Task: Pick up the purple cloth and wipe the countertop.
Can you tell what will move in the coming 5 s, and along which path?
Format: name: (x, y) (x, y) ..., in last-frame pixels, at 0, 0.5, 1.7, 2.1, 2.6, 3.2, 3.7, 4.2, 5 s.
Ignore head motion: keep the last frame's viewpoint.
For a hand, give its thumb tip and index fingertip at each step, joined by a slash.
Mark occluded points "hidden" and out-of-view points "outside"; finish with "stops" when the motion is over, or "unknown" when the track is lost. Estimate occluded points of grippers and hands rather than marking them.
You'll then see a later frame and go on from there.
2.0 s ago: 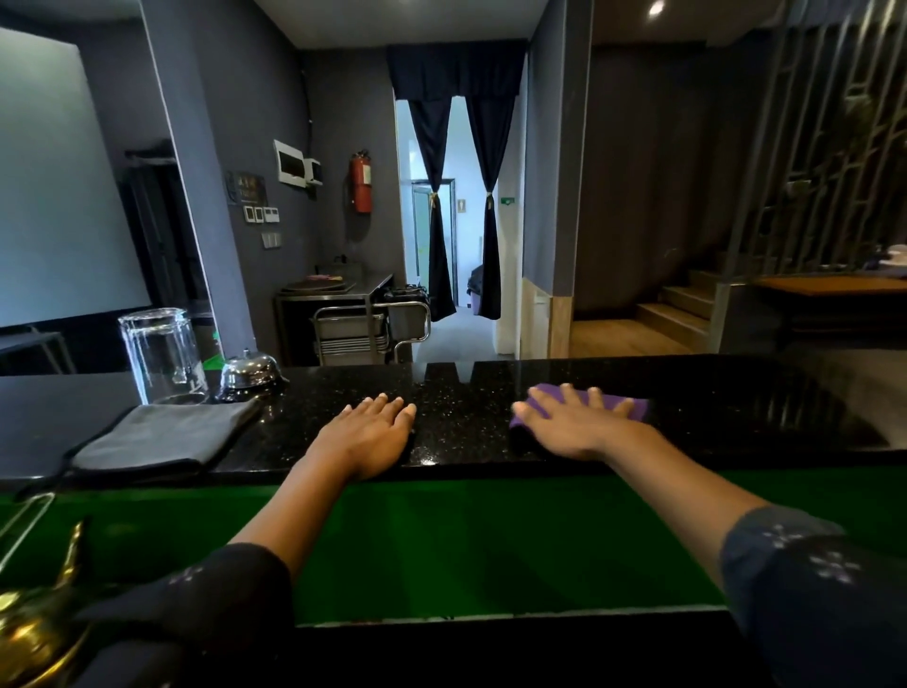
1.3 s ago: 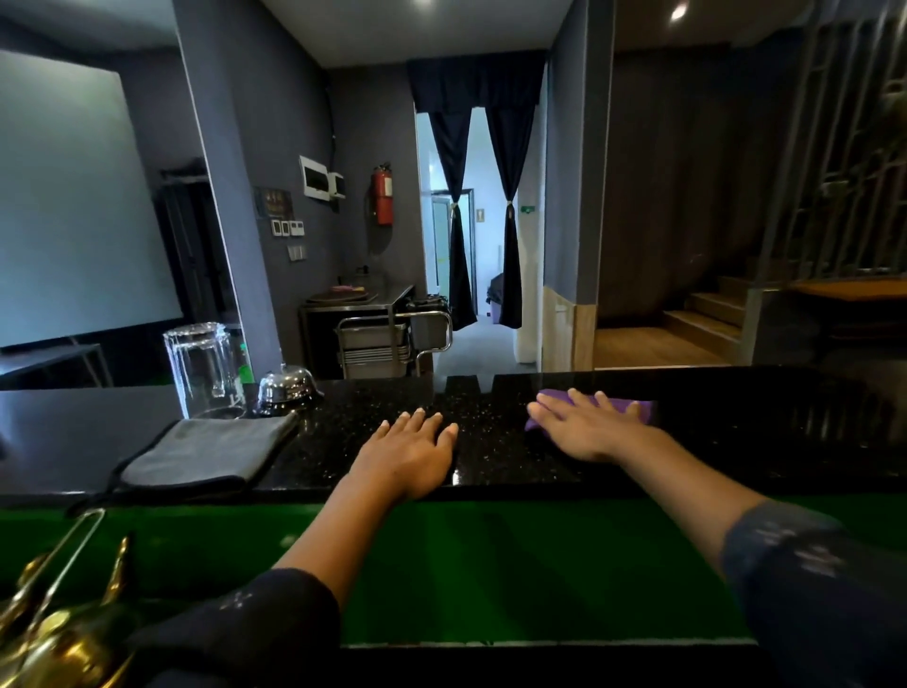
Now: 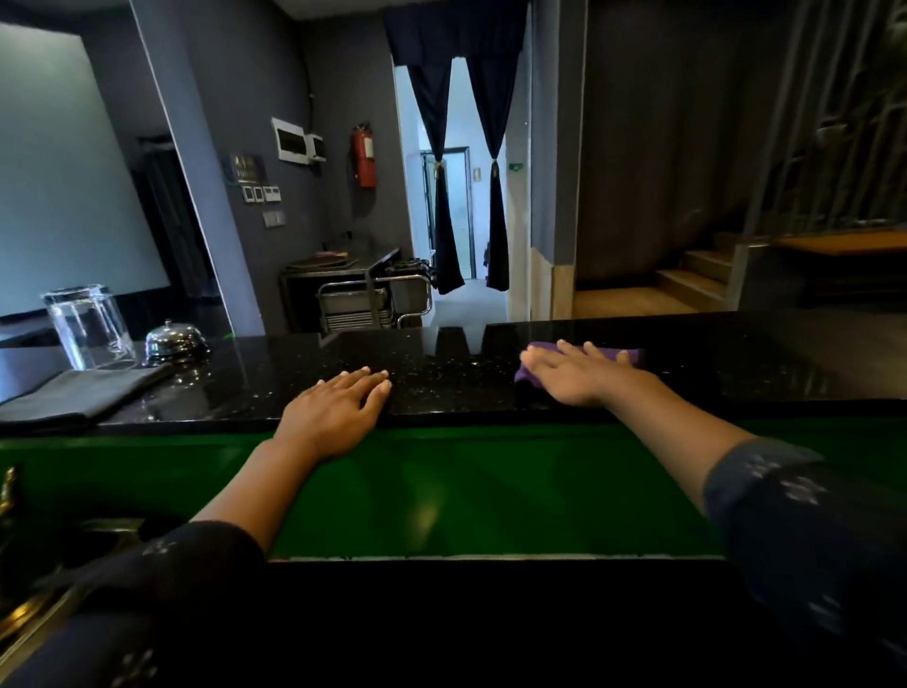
purple cloth: (578, 362) (670, 363) (779, 321) (824, 374) (734, 375) (683, 395) (601, 361) (547, 369) (441, 376)
left hand: (385, 385)/(385, 367) (565, 381)/(541, 361) (621, 348)/(606, 333) (620, 351)/(602, 335) (624, 347)/(604, 336) (465, 381)/(441, 357) (375, 386)/(354, 363) (370, 386)/(353, 358) (364, 385)/(355, 362)
right hand: (526, 354)/(528, 345) (629, 351)/(618, 342) (740, 311)/(747, 305) (779, 357)/(754, 347) (684, 368)/(670, 350) (621, 392)/(615, 365) (547, 350)/(546, 340) (504, 357)/(501, 346) (400, 370)/(398, 357)

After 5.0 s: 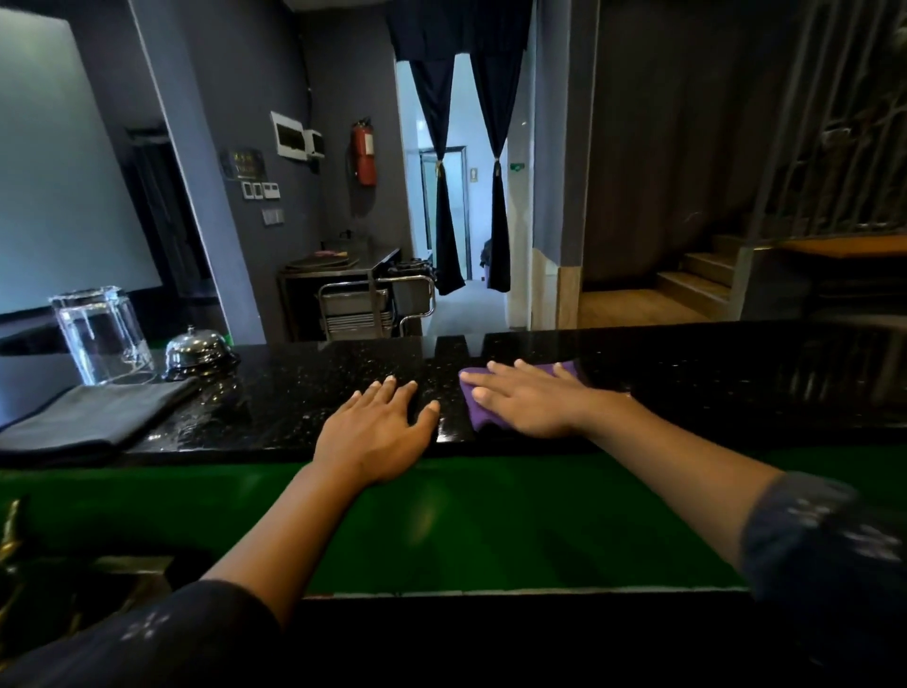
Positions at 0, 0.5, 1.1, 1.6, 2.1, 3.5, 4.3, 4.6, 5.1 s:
purple cloth: (519, 392) (517, 388) (434, 395) (419, 367) (354, 382) (316, 354) (276, 387) (294, 370) (284, 399)
left hand: (437, 402)/(416, 375) (588, 383)/(568, 353) (500, 392)/(489, 366) (479, 366)/(464, 348) (409, 388)/(409, 365) (361, 356)/(361, 339) (335, 386)/(337, 366) (348, 366)/(343, 350) (267, 373)/(275, 352)
right hand: (475, 384)/(464, 369) (587, 347)/(589, 330) (553, 374)/(558, 354) (550, 374)/(554, 354) (470, 387)/(478, 360) (399, 384)/(402, 363) (397, 387)/(408, 366) (402, 383)/(406, 365) (278, 363)/(295, 357)

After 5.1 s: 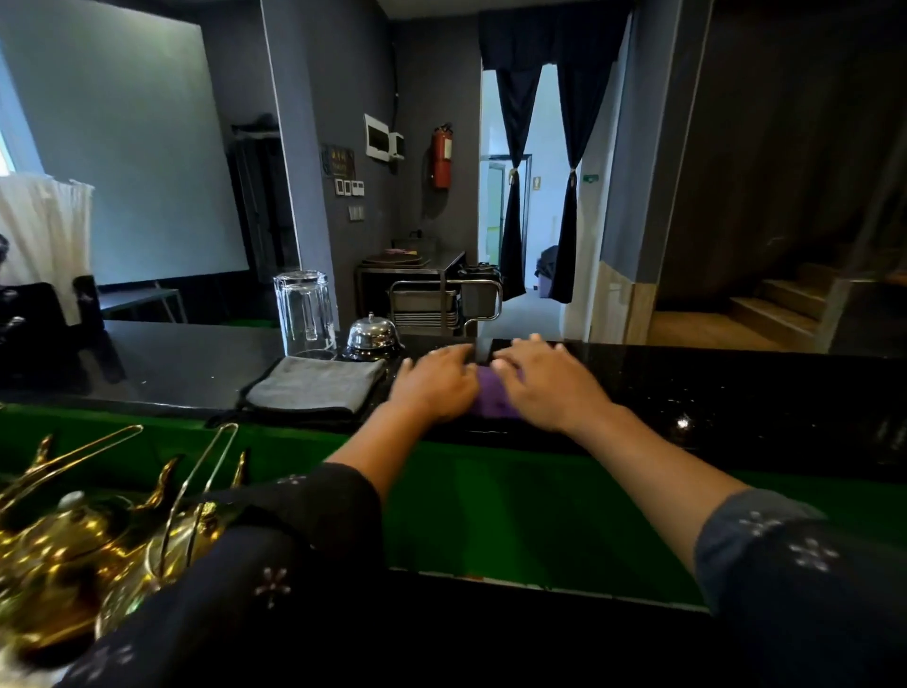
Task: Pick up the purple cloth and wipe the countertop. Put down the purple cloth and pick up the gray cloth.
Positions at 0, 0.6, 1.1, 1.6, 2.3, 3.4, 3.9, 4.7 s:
purple cloth: (486, 392) (682, 382) (597, 447) (622, 458) (555, 539) outside outside outside
left hand: (475, 366)/(470, 347) (458, 386)/(453, 366) (464, 387)/(458, 374) (585, 435)/(546, 414) (485, 468)/(470, 441) outside/(220, 663) outside/(271, 672) (344, 427)/(330, 360)
right hand: (496, 358)/(495, 353) (639, 375)/(647, 360) (552, 455)/(542, 401) (630, 418)/(648, 376) (607, 467)/(603, 469) outside outside (360, 426)/(359, 403)

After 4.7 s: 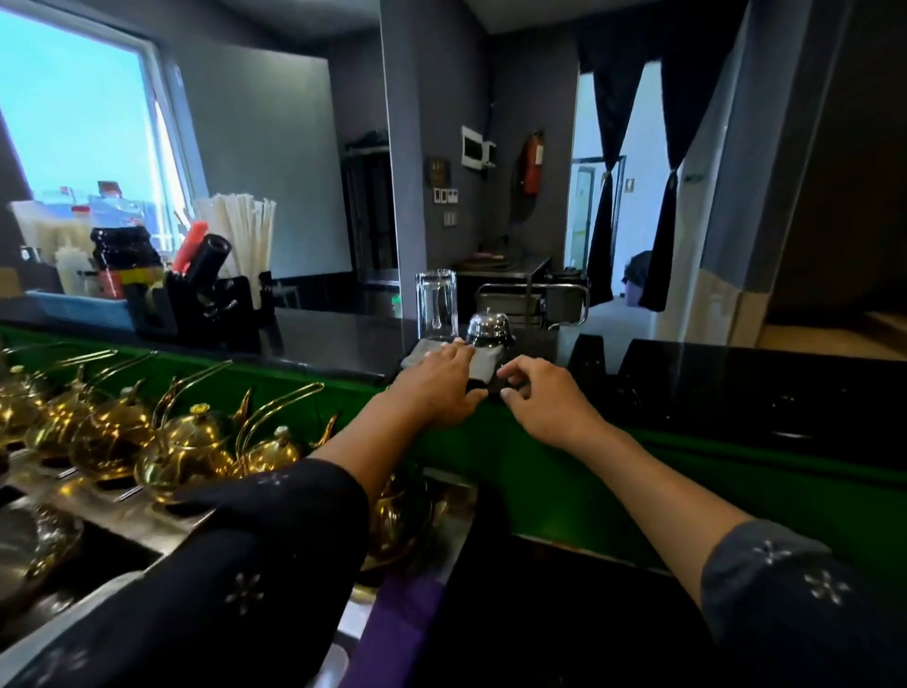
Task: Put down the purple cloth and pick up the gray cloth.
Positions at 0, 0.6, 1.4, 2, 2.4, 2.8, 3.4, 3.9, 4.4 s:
gray cloth with green underside: (453, 363) (463, 362) (580, 361) (615, 352) (622, 359) (621, 367) (616, 364) (614, 383) (613, 382)
left hand: (488, 388)/(474, 337) (433, 385)/(459, 355) (563, 302)/(559, 319) (618, 266)/(619, 279) (644, 288)/(626, 285) (643, 278)/(635, 271) (559, 276)/(548, 269) (522, 339)/(511, 335) (484, 348)/(492, 351)
right hand: (500, 389)/(497, 372) (489, 381)/(478, 369) (633, 298)/(626, 292) (627, 251)/(608, 280) (637, 271)/(629, 279) (638, 276)/(625, 274) (690, 273)/(685, 270) (708, 357)/(702, 356) (539, 366)/(524, 354)

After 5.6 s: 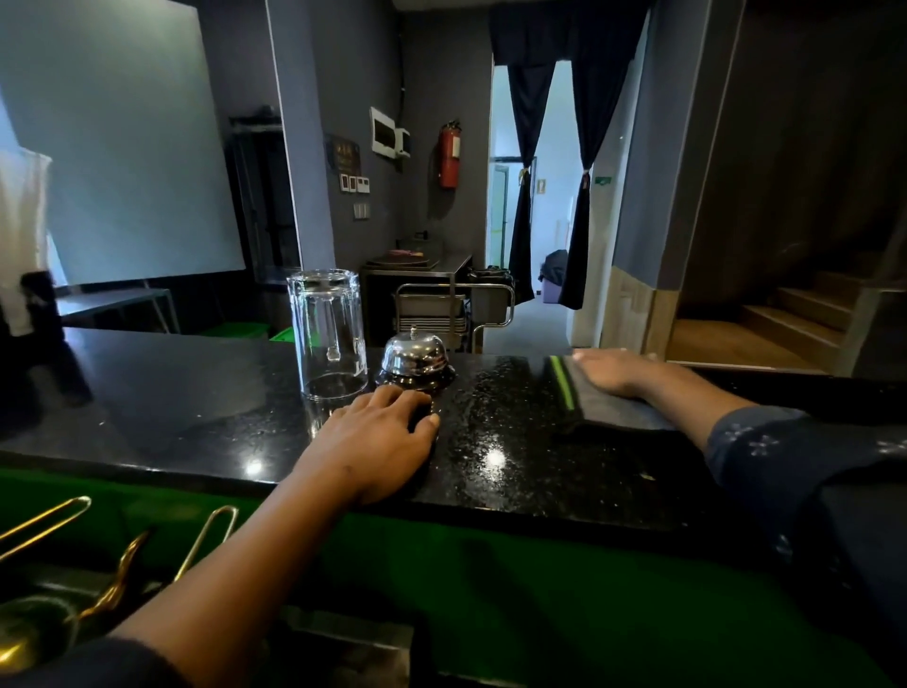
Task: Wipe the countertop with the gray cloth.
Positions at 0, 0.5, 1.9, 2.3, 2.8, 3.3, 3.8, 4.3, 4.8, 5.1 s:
gray cloth with green underside: (612, 394) (555, 494) (651, 537) (554, 428) (637, 509) (534, 400) (672, 422) (780, 497) (753, 536) (758, 431)
left hand: (441, 409)/(433, 384) (430, 416)/(426, 389) (473, 394)/(452, 361) (492, 431)/(476, 386) (495, 421)/(473, 391) (485, 420)/(480, 387) (493, 414)/(476, 387) (495, 419)/(477, 388) (495, 424)/(479, 394) (567, 402)/(533, 375)
right hand: (567, 352)/(571, 351) (474, 426)/(480, 394) (567, 452)/(565, 409) (507, 386)/(518, 365) (561, 445)/(558, 409) (499, 363)/(502, 349) (625, 383)/(628, 366) (698, 424)/(684, 399) (677, 468)/(645, 425) (716, 411)/(712, 378)

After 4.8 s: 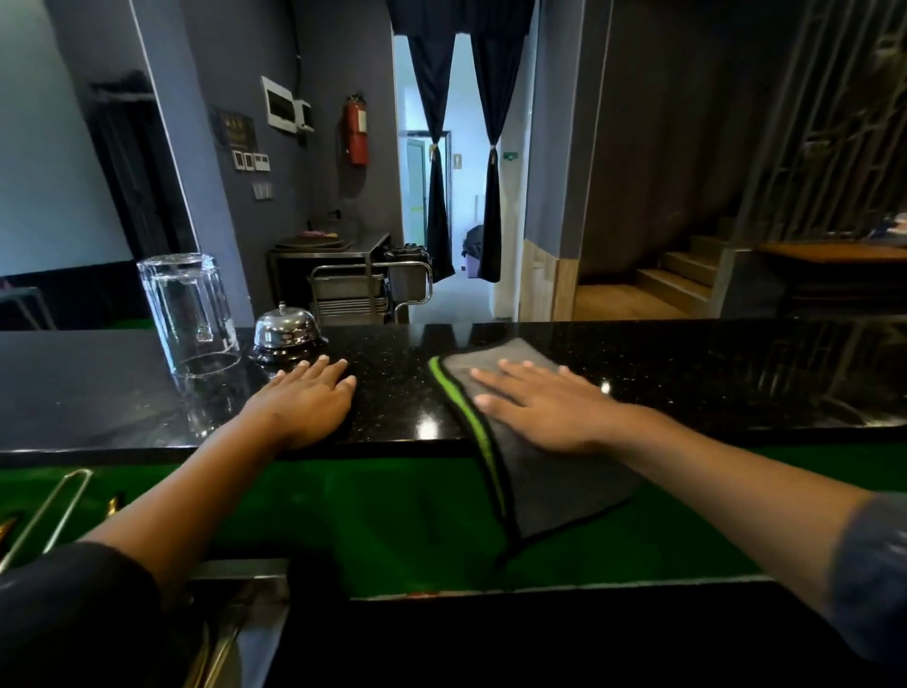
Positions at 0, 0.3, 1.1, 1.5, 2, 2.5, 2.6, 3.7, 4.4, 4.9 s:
gray cloth with green underside: (536, 437) (566, 364) (541, 357) (665, 404) (614, 441) (554, 393) (591, 444) (637, 375) (668, 357) (710, 398)
left hand: (350, 379)/(343, 357) (408, 354)/(388, 336) (471, 357)/(463, 339) (473, 362)/(461, 343) (471, 363)/(458, 343) (475, 360)/(461, 341) (474, 362)/(460, 342) (535, 356)/(510, 337) stops
right hand: (479, 393)/(470, 367) (531, 351)/(538, 327) (505, 329)/(508, 313) (593, 364)/(570, 341) (539, 384)/(526, 357) (498, 360)/(505, 337) (515, 383)/(511, 357) (592, 350)/(588, 329) (638, 322)/(640, 313) (650, 363)/(628, 342)

